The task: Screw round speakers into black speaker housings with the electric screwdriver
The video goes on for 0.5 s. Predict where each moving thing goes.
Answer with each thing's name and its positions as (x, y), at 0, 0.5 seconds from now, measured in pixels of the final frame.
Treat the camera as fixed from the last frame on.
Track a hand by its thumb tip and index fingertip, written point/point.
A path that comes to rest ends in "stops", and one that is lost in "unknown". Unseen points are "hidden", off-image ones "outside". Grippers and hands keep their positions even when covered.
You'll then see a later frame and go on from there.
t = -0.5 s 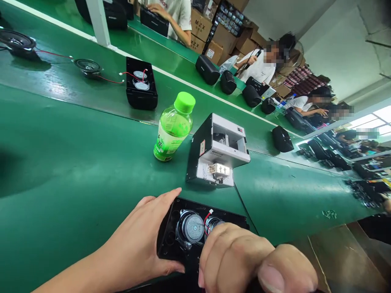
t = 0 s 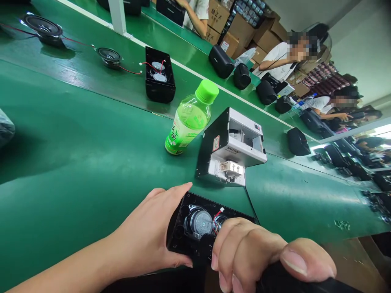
black electric screwdriver: (275, 278) outside
right hand: (285, 270)/(301, 271) outside

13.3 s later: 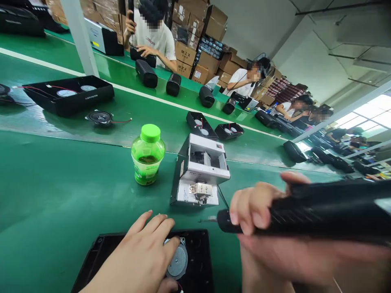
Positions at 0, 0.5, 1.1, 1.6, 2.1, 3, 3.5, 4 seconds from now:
black electric screwdriver: (312, 213) (283, 235) (262, 225) (265, 235) (267, 244) (272, 277) outside outside
black speaker housing: (147, 265) (138, 267) (141, 271) (137, 275) (143, 270) (139, 271) (137, 273) (137, 275)
left hand: (176, 281)/(175, 244) (164, 264)/(172, 251) (172, 264)/(174, 252) (169, 271)/(173, 256) (165, 273)/(175, 254) (163, 264)/(175, 253) (159, 266)/(173, 254) (161, 268)/(173, 257)
right hand: (390, 223)/(278, 177) (268, 224)/(245, 213) (302, 240)/(238, 208) (246, 230)/(211, 221) (277, 287)/(216, 215) unknown

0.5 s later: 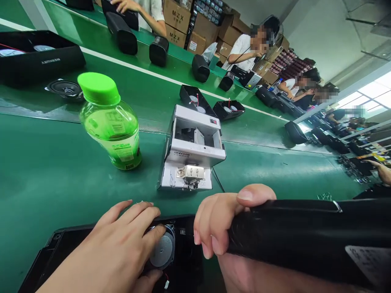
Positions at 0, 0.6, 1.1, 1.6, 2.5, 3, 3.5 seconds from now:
black electric screwdriver: (305, 240) (272, 225) (277, 240) (276, 249) outside outside outside
black speaker housing: (122, 256) (125, 260) (121, 264) (129, 258) (122, 261) (119, 263) (118, 266)
left hand: (153, 250)/(161, 238) (161, 251)/(163, 238) (158, 257)/(162, 243) (154, 259)/(165, 240) (150, 252)/(164, 240) (146, 254)/(161, 241) (147, 256)/(161, 244)

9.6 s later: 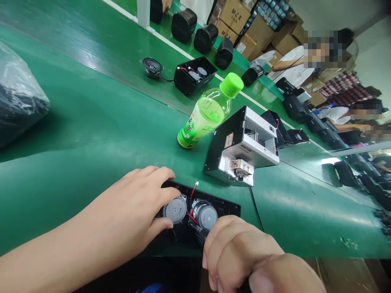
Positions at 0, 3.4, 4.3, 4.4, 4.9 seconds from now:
black electric screwdriver: hidden outside (333, 176) (334, 178) (332, 192)
round speaker with red wire: (175, 208) (166, 209) (171, 211) stops
left hand: (160, 215)/(177, 202) (152, 208)/(171, 198) (156, 213)/(176, 202) stops

